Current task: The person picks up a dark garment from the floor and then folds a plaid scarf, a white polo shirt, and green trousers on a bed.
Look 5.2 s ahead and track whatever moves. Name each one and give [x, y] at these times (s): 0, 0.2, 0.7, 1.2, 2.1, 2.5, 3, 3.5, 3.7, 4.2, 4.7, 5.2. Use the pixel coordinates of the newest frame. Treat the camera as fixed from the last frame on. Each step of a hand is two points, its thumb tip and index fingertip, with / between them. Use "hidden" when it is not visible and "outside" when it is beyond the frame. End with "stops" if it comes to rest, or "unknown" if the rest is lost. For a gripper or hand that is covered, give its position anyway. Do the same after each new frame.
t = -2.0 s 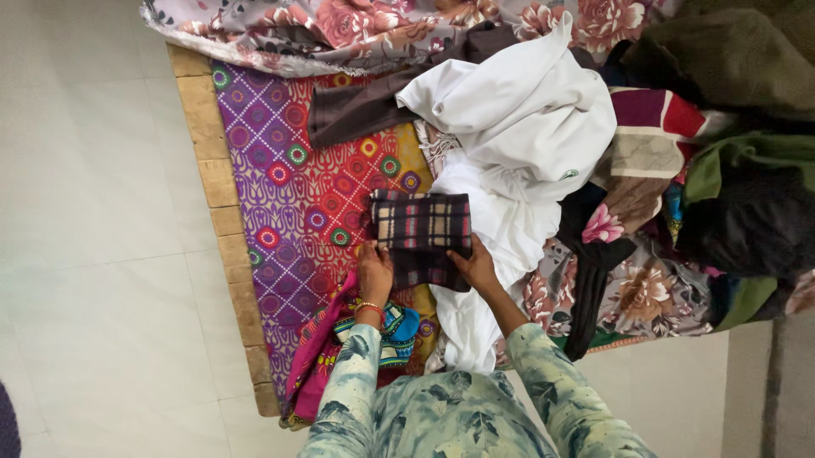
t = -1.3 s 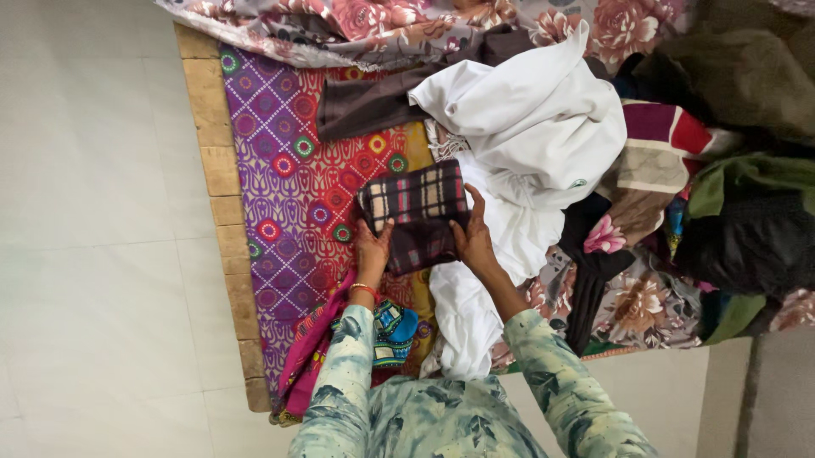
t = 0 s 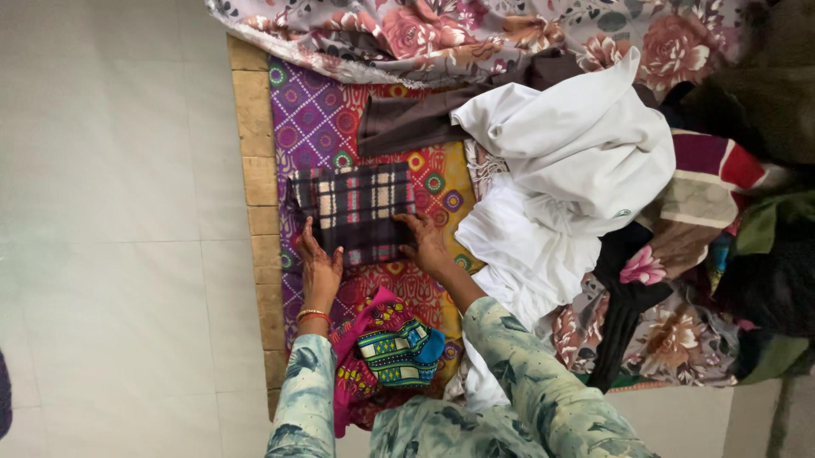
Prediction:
folded plaid scarf: [357, 212] [378, 214] stops
white polo shirt: [576, 144] [576, 144] [576, 144] [576, 144] [576, 144] [564, 139] [603, 173] [616, 187] [620, 184] [736, 258] [705, 365] [614, 301]
white fringed scarf: [520, 261] [520, 261] [512, 284] [510, 285] [493, 277] stops
left hand: [340, 250]/[307, 220] [353, 254]/[312, 226] [397, 271]/[358, 244] [484, 286]/[457, 248] [524, 271]/[508, 239] [532, 283]/[524, 254] [591, 273]/[581, 231] [674, 267]/[685, 238] [722, 288]/[749, 253] outside [608, 289]/[588, 242] [523, 256]/[500, 225]
right hand: [405, 249]/[401, 217] [444, 248]/[440, 226] [506, 262]/[517, 236] [509, 276]/[522, 274] [558, 235]/[563, 219] [540, 235]/[553, 213] [585, 258]/[584, 248] [631, 240]/[672, 211] [641, 230]/[613, 197] [742, 263]/[735, 240] [798, 371]/[801, 346] [686, 264]/[743, 232]

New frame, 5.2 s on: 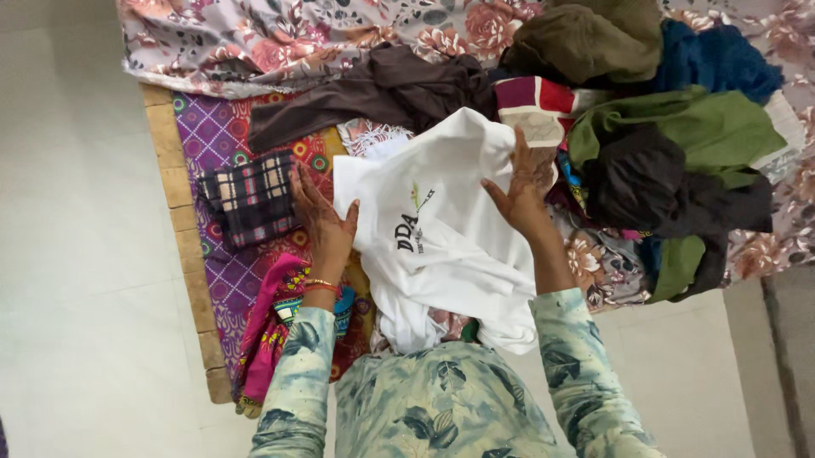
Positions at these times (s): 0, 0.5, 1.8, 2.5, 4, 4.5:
white polo shirt: [446, 229] [450, 237] [494, 119] [441, 213] [419, 208] [409, 222]
left hand: [354, 203]/[305, 172] [415, 298]/[428, 274] [309, 101]/[262, 81] [331, 302]/[316, 284] [401, 274]/[401, 248] [471, 290]/[475, 246]
right hand: [491, 184]/[518, 145] [492, 309]/[496, 275] [701, 135]/[686, 128] [534, 299]/[526, 292] [505, 279]/[503, 271] [518, 289]/[517, 285]

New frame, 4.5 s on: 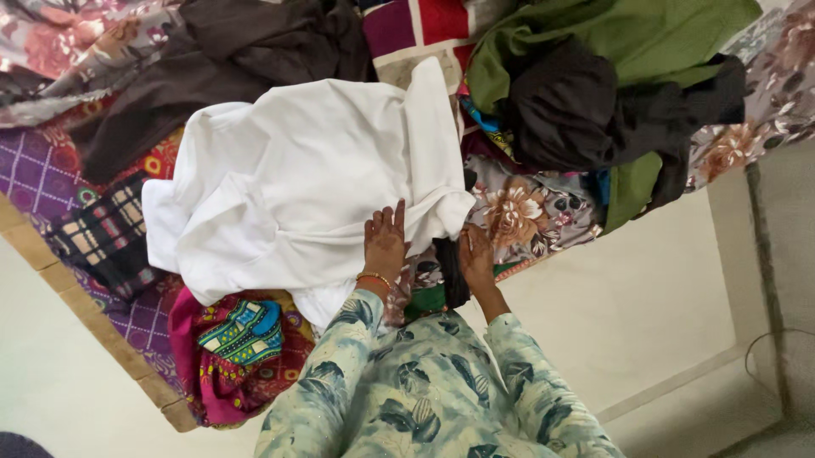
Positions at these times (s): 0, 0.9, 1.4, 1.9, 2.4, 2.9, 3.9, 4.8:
white polo shirt: [312, 191] [307, 191] [313, 191] [312, 185] [319, 180] [330, 178] [331, 170] [319, 179]
left hand: [409, 245]/[402, 196] [414, 193]/[402, 191] [399, 180]/[395, 176] [384, 235]/[381, 208] [385, 230]/[373, 214] [340, 230]/[336, 212] [250, 285]/[228, 277] [211, 303]/[202, 298]
right hand: [461, 231]/[460, 226] [449, 207]/[447, 193] [473, 216]/[475, 217] [469, 213]/[482, 193] [484, 213]/[492, 220] [483, 227]/[498, 207] [338, 265]/[337, 255] [325, 282]/[321, 275]

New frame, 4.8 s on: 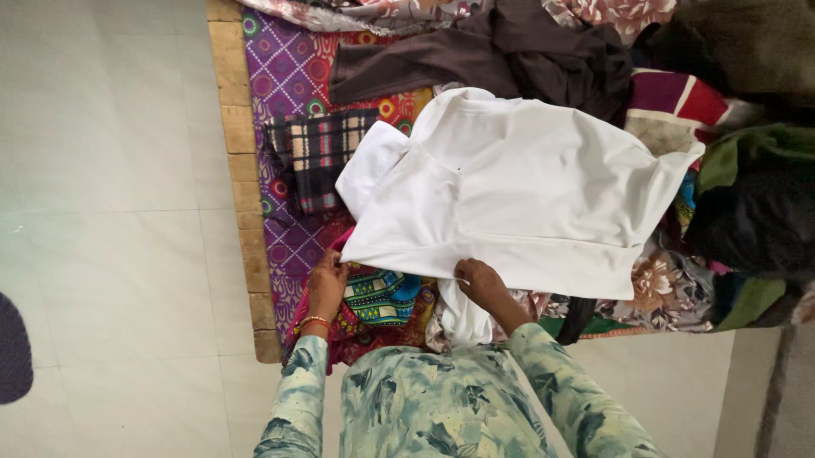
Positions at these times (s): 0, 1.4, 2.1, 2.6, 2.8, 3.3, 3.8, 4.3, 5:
white polo shirt: [509, 191] [533, 187] [522, 185] [520, 186] [524, 183] [526, 179] [519, 188] [492, 210] [503, 196]
left hand: [347, 267]/[340, 259] [404, 212]/[391, 180] [400, 245]/[392, 241] [403, 230]/[369, 207] [419, 206]/[393, 175] [517, 117]/[548, 74] [517, 154]/[531, 135] [483, 216]/[489, 203] [441, 199]/[441, 175]
right hand: [462, 285]/[462, 276] [458, 195]/[463, 172] [479, 249]/[476, 238] [484, 257]/[483, 239] [526, 228]/[525, 214] [658, 162]/[668, 134] [679, 196]/[683, 180] [641, 244]/[645, 229] [583, 219]/[593, 209]

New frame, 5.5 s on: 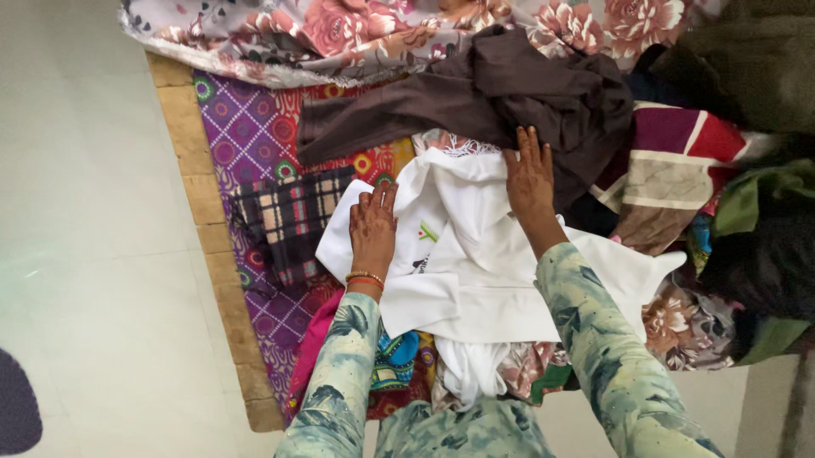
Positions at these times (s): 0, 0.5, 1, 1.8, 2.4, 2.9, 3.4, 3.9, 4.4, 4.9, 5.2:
white polo shirt: [484, 254] [480, 268] [479, 268] [485, 281] [486, 282] [494, 278] [481, 269] stops
left hand: [395, 220]/[393, 189] [366, 194]/[372, 175] [376, 237]/[411, 221] [385, 275]/[381, 270] [380, 270]/[374, 260] [388, 209]/[382, 194] [382, 229]/[389, 220] [395, 259]/[383, 249] [384, 265]/[368, 260] [369, 279]/[353, 285] [370, 272]/[361, 271]
right hand: [519, 173]/[505, 144] [426, 334]/[427, 314] [417, 309]/[418, 285] [442, 246]/[461, 229] [468, 244]/[463, 216] [413, 271]/[412, 249] [456, 277]/[455, 263] [458, 280]/[476, 275] [470, 271]/[475, 263] [453, 289]/[474, 287] [457, 292]/[467, 291]

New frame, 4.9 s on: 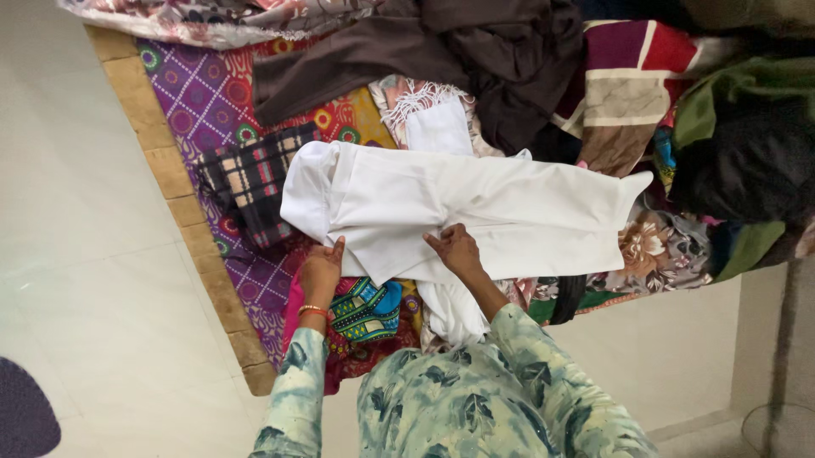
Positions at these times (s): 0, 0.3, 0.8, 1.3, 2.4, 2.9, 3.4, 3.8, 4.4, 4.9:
white polo shirt: [452, 212] [452, 213] [451, 209] [471, 204] [451, 216] [469, 191] [448, 209] [444, 208] [417, 202] [424, 212]
left hand: [341, 235]/[326, 245] [339, 227]/[332, 229] [351, 229]/[325, 211] [467, 214]/[463, 176] [631, 169]/[630, 171] [566, 158]/[575, 160] [478, 154]/[487, 155] [466, 150]/[476, 147] [444, 178]/[428, 134] [357, 245]/[318, 242]
right hand: [427, 235]/[448, 232] [432, 239]/[442, 237] [437, 238]/[447, 228] [561, 235]/[566, 230] [620, 254]/[625, 256] [565, 256]/[573, 254] [485, 250]/[493, 246] [462, 251]/[472, 247] [444, 250]/[452, 238] [362, 172]/[340, 132]

